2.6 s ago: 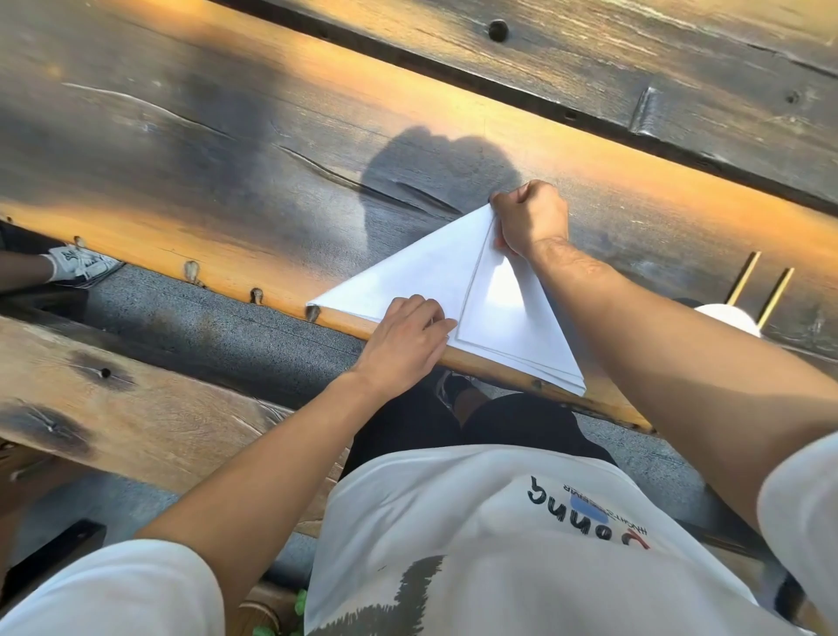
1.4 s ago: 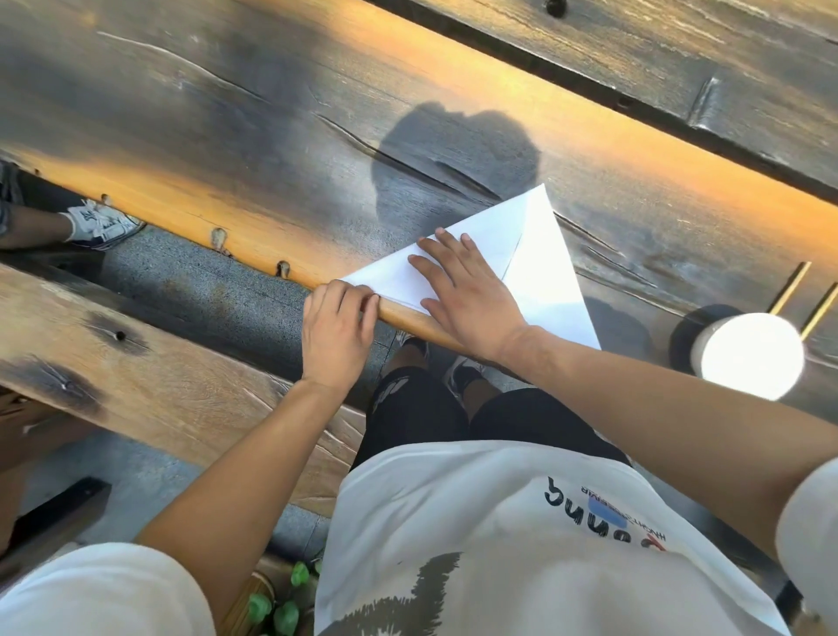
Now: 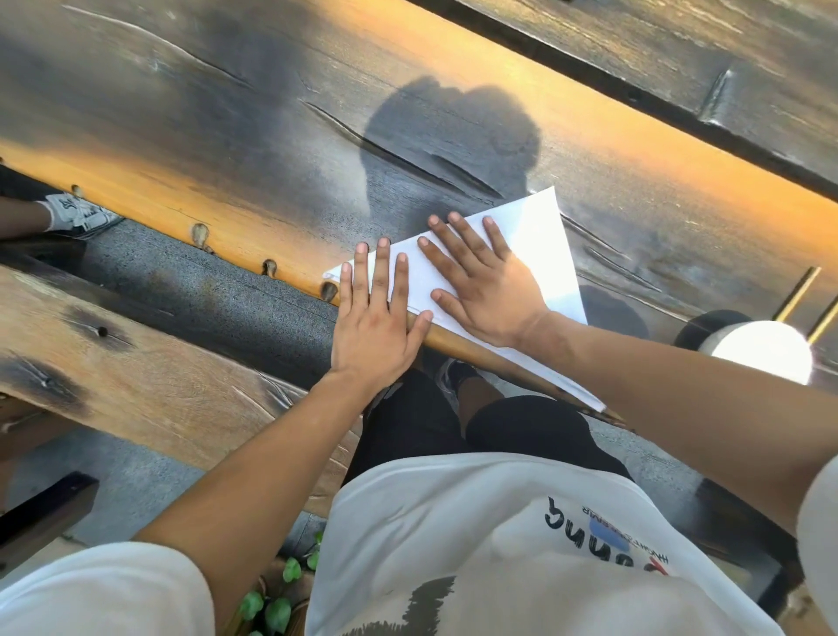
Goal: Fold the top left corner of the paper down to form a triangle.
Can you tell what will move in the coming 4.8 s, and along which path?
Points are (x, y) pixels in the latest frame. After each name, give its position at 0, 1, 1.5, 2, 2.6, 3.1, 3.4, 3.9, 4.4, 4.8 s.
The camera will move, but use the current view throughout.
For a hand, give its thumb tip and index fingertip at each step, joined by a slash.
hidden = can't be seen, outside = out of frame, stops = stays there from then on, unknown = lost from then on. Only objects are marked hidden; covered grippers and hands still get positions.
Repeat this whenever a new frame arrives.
left hand: (424, 310)/(394, 256) (457, 299)/(457, 250) (488, 296)/(498, 245) (485, 290)/(499, 243) (486, 292)/(499, 243) (491, 300)/(498, 247) (491, 300)/(498, 245) (494, 292)/(497, 247) (540, 245)/(559, 198) (539, 244)/(558, 197)
right hand: (438, 285)/(433, 234) (490, 281)/(508, 252) (505, 318)/(512, 320) (501, 314)/(508, 316) (492, 327)/(495, 332) (546, 241)/(539, 242) (566, 200)/(555, 214) (576, 204)/(562, 197) (542, 268)/(571, 229) (540, 322)/(581, 276)

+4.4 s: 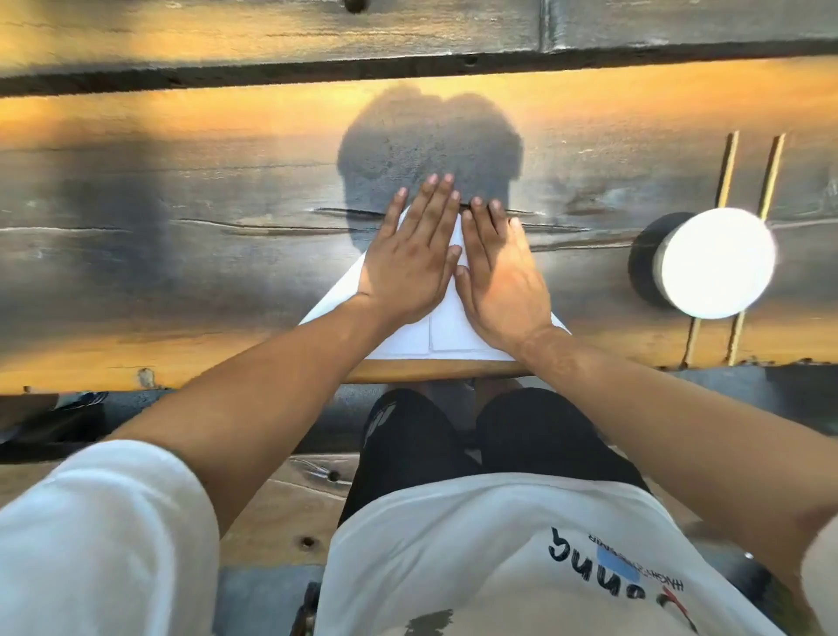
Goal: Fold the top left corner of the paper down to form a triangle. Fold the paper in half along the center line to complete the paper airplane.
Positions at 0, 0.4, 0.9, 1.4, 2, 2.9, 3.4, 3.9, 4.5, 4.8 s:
white folded paper: (433, 296) (437, 293) (430, 291) (430, 295) (431, 294) (416, 264) (435, 271) (438, 260) (428, 268) (427, 276)
left hand: (450, 241)/(446, 190) (449, 241)/(445, 189) (424, 273)/(404, 209) (388, 304)/(368, 243) (349, 296)/(329, 270) (347, 235)/(344, 224) (442, 243)/(442, 222) (425, 252)/(411, 249) (401, 347)/(403, 370) (416, 379)/(408, 377)
right hand: (463, 261)/(473, 212) (487, 312)/(504, 251) (485, 310)/(497, 249) (427, 297)/(439, 233) (517, 305)/(545, 276) (489, 268)/(516, 262) (498, 260)/(487, 279) (473, 257)/(443, 289) (440, 328)/(438, 308) (442, 332)/(442, 322)

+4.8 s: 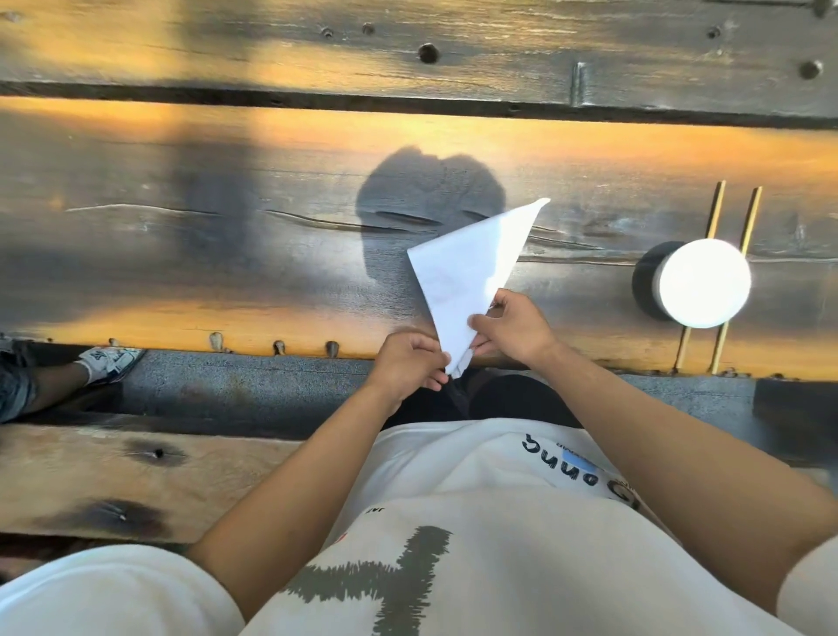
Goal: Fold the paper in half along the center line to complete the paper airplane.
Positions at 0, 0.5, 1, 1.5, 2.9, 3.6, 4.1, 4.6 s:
white folded paper: (466, 274) (468, 274) (465, 276) (473, 275) (461, 235) (460, 244) (460, 249) (459, 251)
left hand: (450, 359)/(444, 356) (446, 363)/(447, 363) (450, 360)/(448, 366) (462, 366)/(456, 371) (389, 289)/(384, 287) (379, 281)/(377, 280) (386, 298)/(381, 297) (389, 303)/(382, 303)
right hand: (474, 322)/(474, 315) (514, 258)/(512, 268) (538, 207)/(522, 202) (543, 203)/(534, 199) (565, 243)/(555, 226) (563, 259)/(557, 262) (560, 256)/(555, 260) (562, 256)/(561, 257)

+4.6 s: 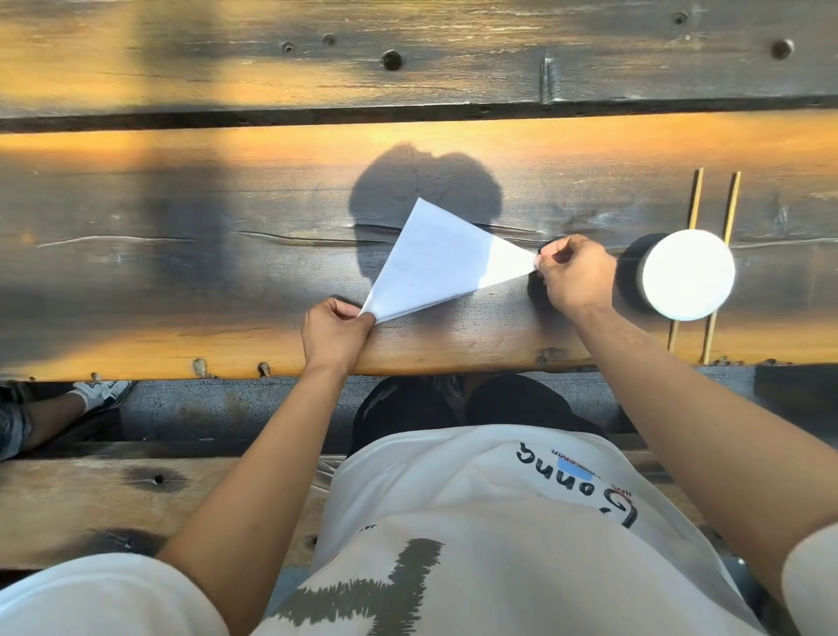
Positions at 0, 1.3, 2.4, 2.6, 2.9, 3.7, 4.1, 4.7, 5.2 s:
left hand: (371, 317)/(363, 318) (368, 314)/(355, 308) (369, 317)/(358, 322) (369, 316)/(357, 321) (363, 310)/(354, 308) (496, 308)/(503, 253) (457, 299)/(444, 232) (457, 267)/(454, 220) (456, 273)/(454, 223)
right hand: (544, 257)/(542, 257) (553, 266)/(547, 262) (415, 350)/(411, 297) (445, 333)/(451, 280) (443, 329)/(446, 280) (510, 289)/(540, 252) (508, 289)/(539, 251) (470, 261)/(494, 219) (464, 266)/(483, 223)

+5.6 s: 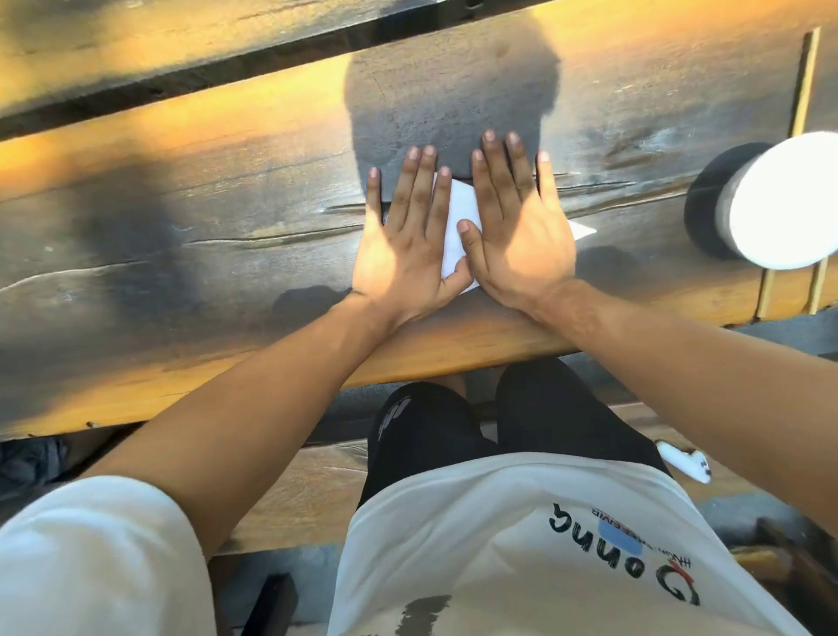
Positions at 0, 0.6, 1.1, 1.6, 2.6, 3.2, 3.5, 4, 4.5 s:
white folded paper: (456, 239) (466, 238) (461, 240) (445, 248) (442, 254) (450, 248) (473, 231) (475, 231) (479, 236)
left hand: (462, 237)/(433, 170) (456, 258)/(418, 172) (450, 267)/(412, 181) (424, 304)/(389, 239) (377, 368)/(362, 329) (372, 298)/(371, 290) (375, 265)/(377, 246) (438, 309)/(443, 281) (431, 299)/(427, 281)
right hand: (468, 214)/(487, 149) (511, 226)/(542, 156) (516, 239)/(545, 168) (474, 286)/(485, 214) (411, 283)/(406, 208) (573, 228)/(570, 206) (603, 222)/(601, 209) (583, 252)/(591, 224) (560, 260)/(565, 237)

